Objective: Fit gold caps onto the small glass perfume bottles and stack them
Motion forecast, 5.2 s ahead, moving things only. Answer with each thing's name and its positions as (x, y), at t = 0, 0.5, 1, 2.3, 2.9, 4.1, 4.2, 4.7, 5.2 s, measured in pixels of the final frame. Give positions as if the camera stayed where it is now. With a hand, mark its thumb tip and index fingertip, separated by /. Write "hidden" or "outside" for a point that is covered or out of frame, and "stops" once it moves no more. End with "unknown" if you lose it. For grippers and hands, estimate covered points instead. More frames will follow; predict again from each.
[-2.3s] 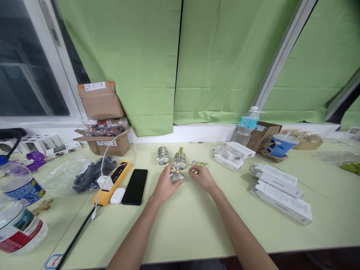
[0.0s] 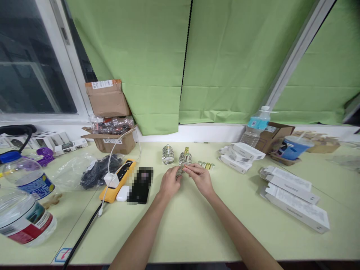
small round glass perfume bottle: (179, 173) (179, 172) (185, 175) (181, 171) (185, 165) (185, 160) stops
small round glass perfume bottle: (168, 159) (168, 159) (168, 159) (168, 159) (169, 159) (181, 179) (183, 181) stops
small gold cap: (183, 167) hidden hidden (185, 164) (186, 159) (186, 154) stops
left hand: (180, 178)/(182, 168) (178, 177)/(181, 168) (184, 180)/(188, 172) (183, 174)/(182, 165) (170, 166)/(167, 155) unknown
right hand: (186, 170)/(184, 166) (193, 164)/(190, 162) (189, 169)/(185, 172) (186, 171)/(186, 168) (185, 171)/(192, 157) (200, 167)/(202, 165) (199, 167)/(201, 167) (197, 163)/(199, 162) (199, 165)/(194, 162)

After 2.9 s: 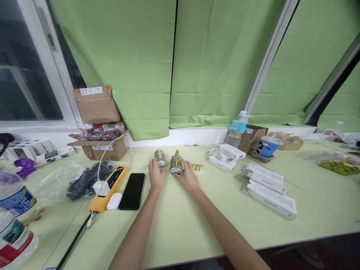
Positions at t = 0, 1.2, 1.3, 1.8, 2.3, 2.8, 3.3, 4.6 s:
small round glass perfume bottle: (160, 163) (172, 181) (173, 183) (174, 183) (174, 183) (174, 183) (174, 183) (169, 178)
right hand: (176, 174)/(182, 159) (190, 168)/(192, 167) (189, 168)/(191, 168) (187, 164)/(189, 163) (189, 166)/(185, 164) (187, 168)/(187, 164) (185, 169)/(187, 169) (192, 171)/(193, 171)

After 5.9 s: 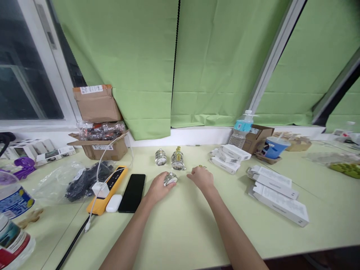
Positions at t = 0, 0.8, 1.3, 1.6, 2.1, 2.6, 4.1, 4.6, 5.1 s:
small gold cap: hidden hidden hidden hidden hidden hidden (197, 172) (173, 168) (172, 173)
right hand: (190, 176)/(193, 177) (176, 170)/(175, 169) (174, 175)/(170, 173) (173, 175)/(170, 174) (174, 174)/(171, 174) (173, 175)/(172, 176) (200, 172)/(199, 171) (176, 168)/(172, 164) (171, 178)/(170, 173)

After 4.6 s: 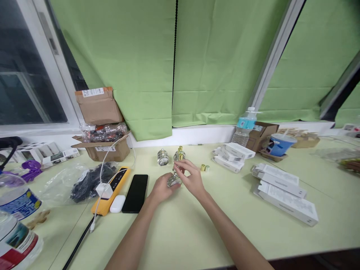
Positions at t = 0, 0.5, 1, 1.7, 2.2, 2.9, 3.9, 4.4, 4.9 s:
small round glass perfume bottle: (173, 181) (172, 181) (175, 180) (178, 167) (180, 166) (180, 166) (180, 166) (180, 166) hidden
small round glass perfume bottle: (163, 160) (163, 160) (163, 160) (163, 160) (163, 160) (163, 162) (176, 177) stops
small gold cap: (175, 168) (175, 173) (175, 174) (180, 161) stops
small gold cap: hidden (197, 169) (197, 169) (197, 169) (193, 170) (189, 171) (190, 173) (192, 167) (176, 169)
left hand: (179, 185)/(176, 180) (176, 186)/(177, 181) (174, 185)/(176, 181) (172, 182)/(173, 175) (161, 172)/(160, 161) (162, 169)/(160, 163) (177, 181)/(176, 173) stops
right hand: (178, 168)/(173, 164) (173, 177)/(172, 173) (172, 181)/(171, 173) (182, 170)/(178, 158) (192, 171)/(187, 167) (189, 171)/(188, 173) (193, 175)/(189, 178) (193, 167)/(188, 165) (178, 169)/(175, 168)

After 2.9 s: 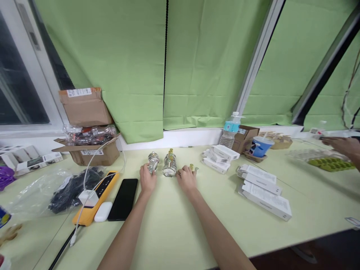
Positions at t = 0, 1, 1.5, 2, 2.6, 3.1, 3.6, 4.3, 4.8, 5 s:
small round glass perfume bottle: (152, 165) (165, 180) stops
small gold cap: (179, 173) (179, 175) (181, 169) (165, 172) stops
left hand: (152, 172)/(151, 166) (167, 184)/(166, 176) (168, 185)/(167, 176) (167, 183)/(167, 175) (166, 179)/(152, 168) (171, 184)/(168, 170) (170, 183)/(170, 174) stops
right hand: (179, 174)/(178, 175) (183, 177)/(179, 181) (182, 169)/(178, 167) (168, 172)/(165, 171) (169, 173)/(166, 174) (168, 173)/(166, 173) (168, 174)/(166, 174) (169, 175)/(167, 173) stops

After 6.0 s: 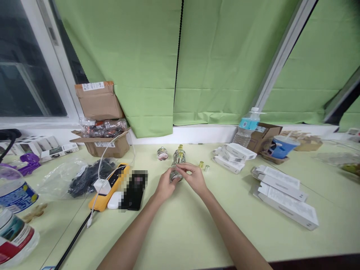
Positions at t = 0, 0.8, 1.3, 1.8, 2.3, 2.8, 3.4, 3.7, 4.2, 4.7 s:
small round glass perfume bottle: (175, 176) (175, 177) (176, 176) (176, 175) (173, 177) (173, 176) (176, 167) (177, 165) stops
small gold cap: (177, 167) (176, 169) (175, 169) (175, 169) (174, 169) (175, 168) (178, 160) (179, 159) stops
left hand: (180, 178)/(179, 170) (180, 178)/(180, 170) (179, 179)/(178, 170) (179, 179)/(178, 170) (179, 179)/(180, 172) (178, 179)/(179, 173) (169, 176)/(167, 165) (168, 176)/(166, 166) (164, 165)/(159, 155) (165, 158)/(160, 149)
right hand: (178, 169)/(176, 167) (179, 170)/(175, 170) (196, 165)/(197, 167) (191, 163)/(189, 158) (178, 170)/(172, 163) (177, 170)/(173, 163) (181, 169)/(178, 157) (181, 167)/(179, 155) (194, 162)/(196, 156) (197, 163)/(202, 165)

